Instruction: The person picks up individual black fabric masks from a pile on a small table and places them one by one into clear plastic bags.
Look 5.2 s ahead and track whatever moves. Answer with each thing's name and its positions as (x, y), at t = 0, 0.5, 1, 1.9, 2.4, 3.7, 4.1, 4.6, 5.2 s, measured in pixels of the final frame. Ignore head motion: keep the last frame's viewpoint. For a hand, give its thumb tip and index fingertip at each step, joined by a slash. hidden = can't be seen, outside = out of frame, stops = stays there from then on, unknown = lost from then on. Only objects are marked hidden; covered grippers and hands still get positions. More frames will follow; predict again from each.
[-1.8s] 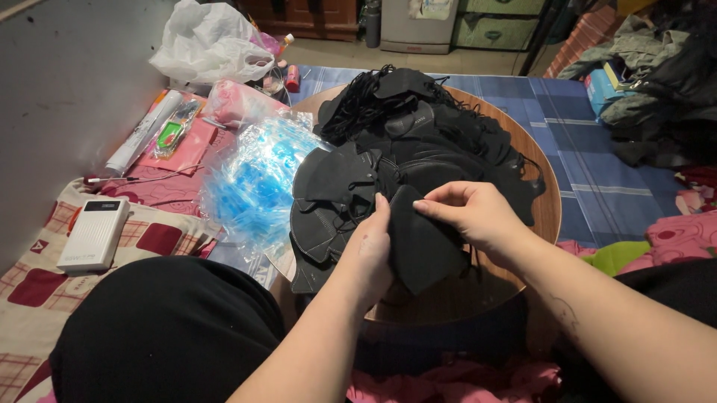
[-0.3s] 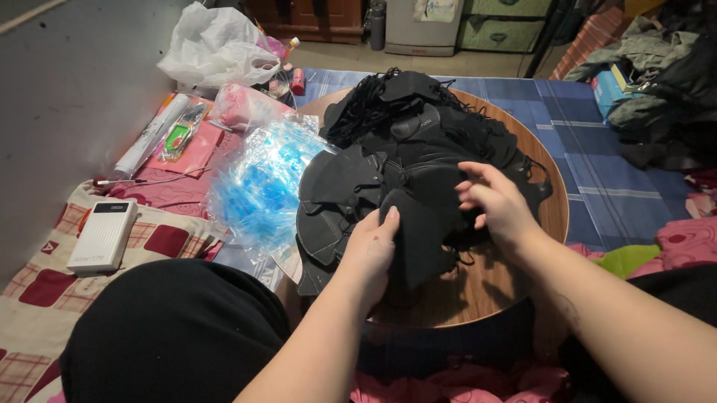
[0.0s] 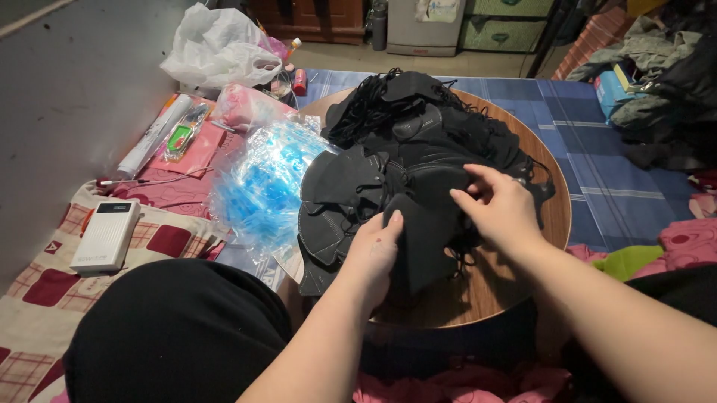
black fabric mask: (439, 188) (440, 193) (448, 206) (434, 245) hidden hidden hidden hidden hidden
black fabric mask: hidden hidden hidden hidden hidden (438, 191) (445, 190) (427, 242) (430, 247)
left hand: (398, 206)/(402, 214) (409, 208)/(410, 215) (412, 202)/(419, 215) (389, 193)/(420, 226) (414, 201)/(426, 217) (387, 207)/(391, 217) (388, 210)/(392, 221) (413, 202)/(419, 219) (390, 197)/(424, 210)
right hand: (455, 194)/(465, 168) (446, 190)/(455, 188) (452, 170)/(448, 172) (421, 208)/(426, 210) (424, 211)/(433, 209) (457, 196)/(461, 180) (464, 167)/(475, 165) (416, 211)/(418, 200) (418, 213)/(422, 206)

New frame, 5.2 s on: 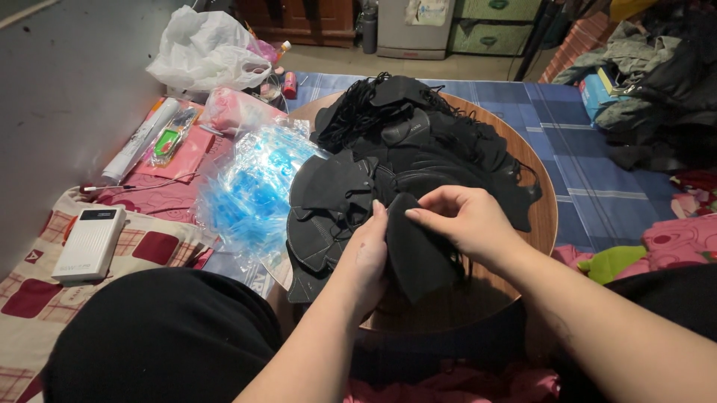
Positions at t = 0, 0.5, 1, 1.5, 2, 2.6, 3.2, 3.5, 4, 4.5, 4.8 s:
stack of black fabric masks: (421, 249) (421, 250) (421, 248) (415, 235) (414, 248) (415, 250) (415, 248) (422, 245) (424, 247) (420, 238) (419, 236)
black fabric mask: hidden hidden hidden hidden (433, 197) (460, 179) (426, 246) (425, 247) hidden hidden hidden
left hand: (383, 199)/(417, 212) (390, 198)/(419, 211) (410, 210)/(416, 204) (377, 200)/(379, 197) (391, 214)/(390, 211) (393, 214)/(392, 212) (408, 194)/(414, 200) (379, 192)/(420, 209) (398, 190)/(419, 205) (391, 197)/(391, 196) (385, 196)/(386, 196)
right hand: (411, 215)/(415, 208) (410, 218)/(415, 211) (405, 221)/(407, 206) (434, 192)/(439, 195) (446, 204)/(457, 188) (497, 133)/(503, 129) (408, 201)/(414, 200) (410, 198)/(417, 199) (412, 200)/(418, 201) (412, 204)/(421, 211) (437, 184)/(446, 194)

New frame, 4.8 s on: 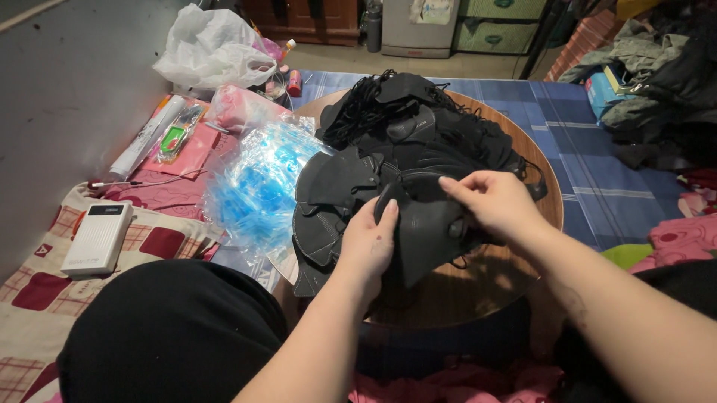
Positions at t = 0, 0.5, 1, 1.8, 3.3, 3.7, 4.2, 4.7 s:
stack of black fabric masks: (423, 235) (436, 253) (436, 257) (434, 257) (436, 253) (436, 253) (431, 240) (416, 230)
black fabric mask: hidden (439, 192) (439, 192) (443, 190) (438, 253) (439, 253) hidden hidden
left hand: (389, 195)/(390, 195) (416, 215)/(415, 215) (417, 219)/(415, 219) (416, 220)/(414, 219) (404, 189)/(430, 213) (404, 190)/(429, 213) (414, 197)/(415, 193) (384, 194)/(384, 193)
right hand: (442, 183)/(451, 193) (455, 204)/(477, 178) (447, 205)/(467, 185) (474, 167)/(486, 167) (414, 205)/(437, 180) (415, 204)/(440, 184) (413, 195)/(419, 213) (457, 188)/(479, 180)

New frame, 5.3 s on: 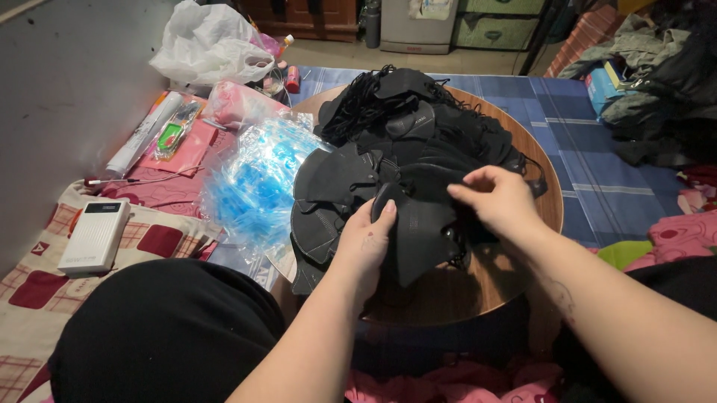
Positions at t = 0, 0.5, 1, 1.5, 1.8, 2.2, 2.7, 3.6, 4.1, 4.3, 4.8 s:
stack of black fabric masks: (419, 233) (419, 236) (422, 243) (430, 245) (432, 246) (430, 248) (419, 233) (420, 241) stops
black fabric mask: (435, 186) (469, 168) (436, 250) (433, 245) (435, 246) hidden hidden hidden hidden hidden hidden
black fabric mask: hidden hidden hidden (412, 120) (412, 120) (412, 120) (412, 120) (416, 119) (455, 110) (450, 106) (433, 242)
left hand: (393, 195)/(389, 196) (392, 199)/(390, 201) (410, 199)/(414, 203) (389, 189)/(421, 208) (396, 188)/(428, 210) (415, 187)/(427, 200) (388, 191)/(388, 191) (387, 199)/(386, 202) (392, 202)/(397, 205) (394, 206)/(404, 206) (410, 192)/(416, 202)
right hand: (452, 192)/(466, 183) (512, 136)/(511, 133) (419, 204)/(414, 169) (418, 199)/(420, 173) (418, 199)/(422, 175) (415, 200)/(424, 184) (421, 196)/(432, 201) (426, 136)/(436, 120) (486, 90)/(493, 84) (493, 77)/(489, 75) (405, 207)/(408, 188)

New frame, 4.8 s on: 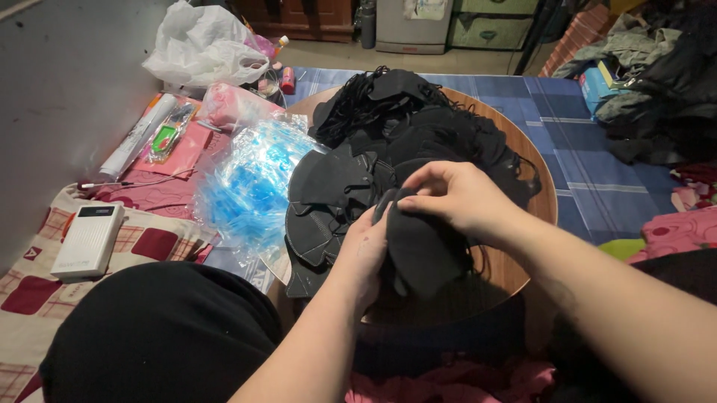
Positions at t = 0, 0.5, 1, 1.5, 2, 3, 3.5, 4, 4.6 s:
stack of black fabric masks: (419, 244) (420, 240) (423, 237) (415, 226) (417, 232) (419, 240) (422, 236) (424, 240) (416, 231)
black fabric mask: hidden hidden hidden hidden (432, 181) (421, 236) (424, 236) (426, 240) hidden
left hand: (404, 192)/(411, 202) (368, 189)/(414, 199) (407, 190)/(414, 193) (376, 191)/(386, 197) (388, 196)/(391, 206) (409, 191)/(407, 191) (379, 187)/(410, 196) (384, 188)/(415, 203) (385, 190)/(393, 193)
right hand: (400, 208)/(402, 189) (401, 200)/(408, 189) (401, 191)/(415, 189) (431, 167)/(439, 195) (454, 192)/(473, 181) (403, 208)/(411, 210) (407, 205)/(413, 204) (408, 213)/(417, 210) (418, 191)/(424, 198)

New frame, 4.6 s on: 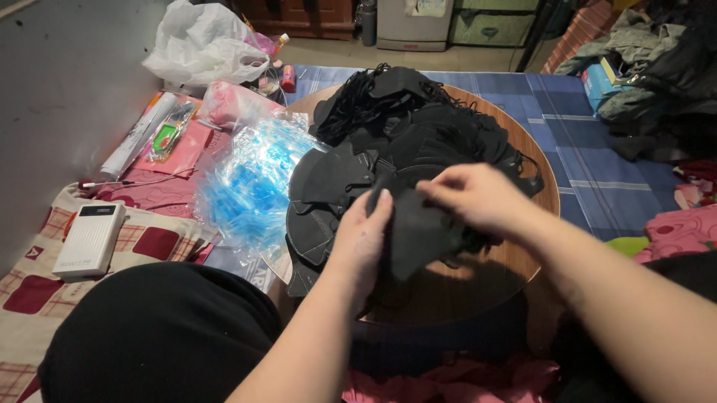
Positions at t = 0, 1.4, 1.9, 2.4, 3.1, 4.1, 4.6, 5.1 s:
stack of black fabric masks: (417, 228) (410, 231) (406, 231) (425, 235) (427, 234) (417, 225) (430, 230) (430, 208)
black fabric mask: hidden (453, 174) (431, 229) (430, 237) (430, 234) hidden hidden hidden
left hand: (386, 188)/(394, 191) (384, 191)/(383, 197) (394, 188)/(395, 192) (382, 180)/(406, 194) (385, 176)/(414, 198) (394, 180)/(395, 176) (419, 190)/(416, 186) (343, 210)/(328, 214)
right hand: (419, 189)/(425, 196) (492, 130)/(505, 128) (415, 189)/(417, 193) (411, 199)/(413, 202) (409, 193)/(416, 199) (420, 216)/(426, 210) (420, 224)/(432, 231) (427, 201)/(445, 207)

